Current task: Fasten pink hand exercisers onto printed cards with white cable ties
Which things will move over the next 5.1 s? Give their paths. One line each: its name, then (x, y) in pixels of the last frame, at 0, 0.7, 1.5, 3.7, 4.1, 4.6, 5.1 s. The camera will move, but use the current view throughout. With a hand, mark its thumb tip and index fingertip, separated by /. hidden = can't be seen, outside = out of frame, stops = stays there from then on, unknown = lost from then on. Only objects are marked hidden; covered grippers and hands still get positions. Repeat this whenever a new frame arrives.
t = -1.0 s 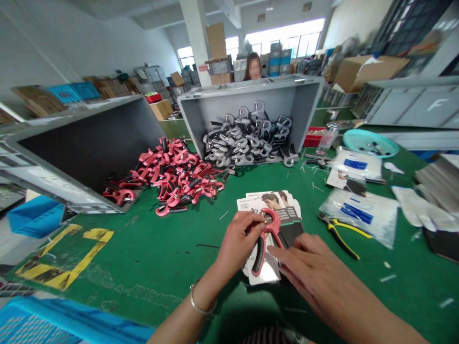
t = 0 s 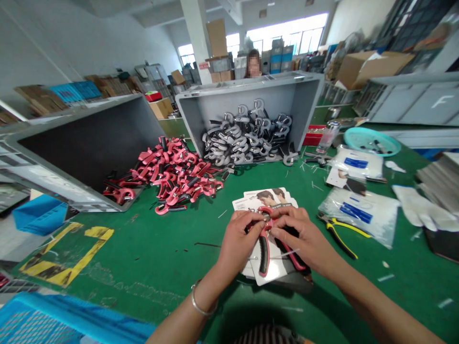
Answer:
white cable tie: (268, 224) (269, 225) (269, 224) (262, 238) (262, 238) (262, 238) hidden
white cable tie: (284, 255) (284, 255) (284, 255) (265, 254) (263, 256) (263, 242) (265, 243)
left hand: (264, 223)/(269, 221) (266, 225)/(271, 225) (265, 226)/(271, 226) (242, 260)/(239, 242) (250, 247)/(254, 248) (256, 241)/(260, 243) (258, 243)/(262, 244)
right hand: (272, 230)/(273, 235) (269, 232)/(271, 238) (268, 228)/(271, 237) (290, 259)/(281, 235) (275, 255)/(274, 259) (270, 239)/(270, 245) (269, 243)/(269, 249)

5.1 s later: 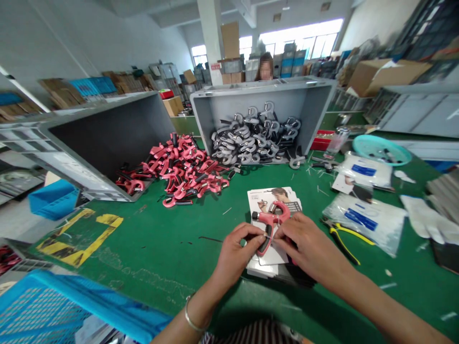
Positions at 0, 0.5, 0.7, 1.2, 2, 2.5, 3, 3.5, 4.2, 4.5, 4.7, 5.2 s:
pink hand exerciser: (275, 219) (273, 218) (276, 218) (274, 216) (254, 217) (261, 217) (259, 217) (232, 192) (232, 193) (228, 194) hidden hidden
printed card: (278, 232) (274, 231) (276, 230) (277, 228) (254, 230) (260, 229) (259, 229) (239, 194) (233, 191) (231, 195) hidden hidden
yellow and black cutting pliers: (342, 234) (342, 234) (342, 234) (342, 234) (359, 226) (289, 223) (285, 222) (286, 234) (273, 230) (281, 224) (329, 214) (330, 277)
white cable tie: hidden hidden hidden (282, 219) (257, 219) (262, 223) (259, 221) hidden hidden hidden hidden hidden
white cable tie: (270, 238) (267, 239) (265, 239) (262, 240) hidden hidden hidden hidden (249, 235) hidden hidden hidden
left hand: (264, 237)/(268, 239) (265, 239)/(265, 250) (265, 240)/(265, 249) (251, 246)/(253, 237) (245, 227)/(250, 227) (255, 225)/(255, 218) (255, 224)/(255, 218) (236, 206)/(237, 199) (238, 211)/(232, 200) (228, 209)/(224, 201) unknown
right hand: (274, 238)/(274, 244) (268, 239)/(268, 241) (272, 243)/(272, 247) (295, 237)/(292, 239) (350, 243)/(342, 239) (314, 217)/(282, 205) (301, 225)/(280, 208) (299, 242)/(282, 217) (277, 240)/(270, 217) (281, 233)/(275, 219) (321, 226)/(324, 214) (344, 240)/(336, 235)

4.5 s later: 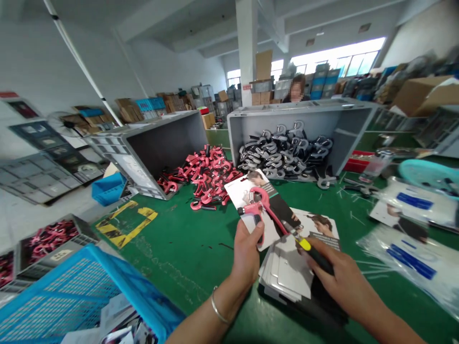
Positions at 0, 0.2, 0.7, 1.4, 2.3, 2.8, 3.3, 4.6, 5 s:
yellow and black cutting pliers: (307, 247) (369, 245) (400, 315) stops
printed card: (303, 257) (303, 257) (303, 257) (316, 250) (287, 235) (266, 242) (266, 240) hidden (270, 235)
white cable tie: hidden hidden (379, 273) hidden (357, 210) (279, 222) (277, 224) (282, 222) (274, 223)
right hand: (309, 255)/(303, 240) (357, 257)/(361, 245) (387, 282)/(376, 274) (333, 232)/(332, 235) (334, 219)/(332, 222) (274, 225)/(273, 227) (269, 230)/(268, 233) (281, 224)/(277, 226) (284, 226)/(275, 227)

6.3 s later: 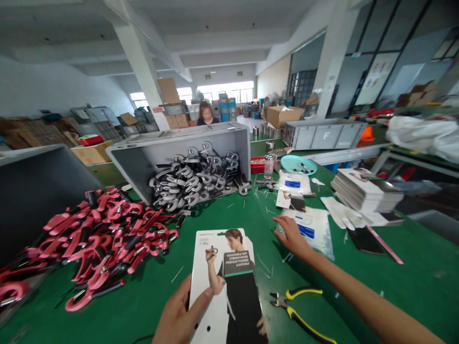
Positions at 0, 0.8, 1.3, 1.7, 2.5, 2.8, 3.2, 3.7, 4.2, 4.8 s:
printed card: (224, 283) (226, 286) (225, 283) (224, 283) (224, 282) (223, 282) (221, 281) (221, 284) (220, 283) (215, 281)
white cable tie: (229, 306) (231, 309) (232, 307) (231, 312) (231, 316) (231, 319) (230, 316) (230, 313) (229, 308) (225, 292)
bundle of white cable ties: hidden hidden hidden hidden hidden (296, 223) (287, 223) (271, 234) (278, 240) (278, 240)
clear cable tie bag with blue label: (310, 231) (304, 211) (300, 211) (301, 212) stops
left hand: (215, 283)/(211, 266) (217, 285)/(209, 268) (218, 282)/(210, 268) (216, 283)/(208, 269) (213, 283)/(204, 267) (212, 284)/(203, 267) (213, 286)/(203, 269) (213, 289)/(204, 269) (214, 288)/(206, 269) (208, 283)/(199, 264)
right hand: (279, 232)/(274, 220) (296, 217)/(297, 211) (295, 228)/(296, 220) (290, 221)/(295, 216) (288, 216)/(293, 211) (288, 226)/(291, 220) (294, 242)/(290, 231) (283, 245)/(273, 237) (282, 249)/(282, 251) (300, 266)/(300, 269)

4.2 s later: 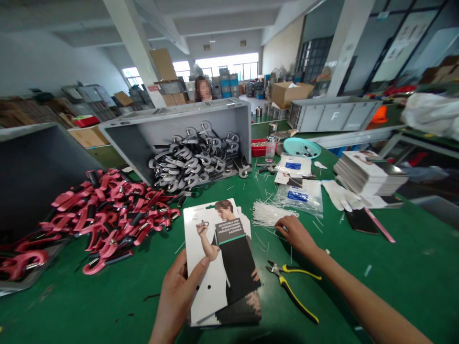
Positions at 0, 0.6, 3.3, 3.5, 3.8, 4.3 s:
printed card: (217, 253) (216, 249) hidden (211, 263) (207, 265) (219, 276)
white cable tie: (225, 273) (222, 260) hidden hidden hidden hidden
white cable tie: hidden (292, 251) hidden (253, 259) (251, 260) (242, 255)
right hand: (278, 227)/(278, 229) (294, 242)/(294, 245) unknown

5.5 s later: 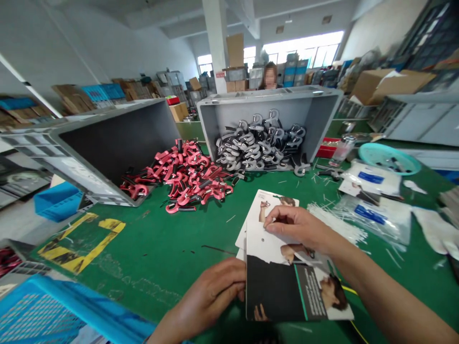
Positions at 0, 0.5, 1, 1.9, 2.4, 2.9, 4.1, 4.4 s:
printed card: (293, 269) (291, 275) (289, 286) (283, 249) stops
pink hand exerciser: (178, 207) (178, 207) (178, 207) (178, 207) (177, 208) (223, 215) (278, 230) (279, 232)
white cable tie: (276, 227) (268, 224) (260, 251) (270, 275) stops
left hand: (243, 283)/(258, 281) (252, 249)/(261, 253) (253, 253)/(250, 232) (204, 234)/(206, 231) (197, 212)/(197, 209) (227, 254)/(223, 245) (267, 232)/(273, 222) (267, 215)/(275, 211)
right hand: (267, 227)/(268, 230) (259, 234)/(260, 235) (262, 261)/(261, 250) unknown

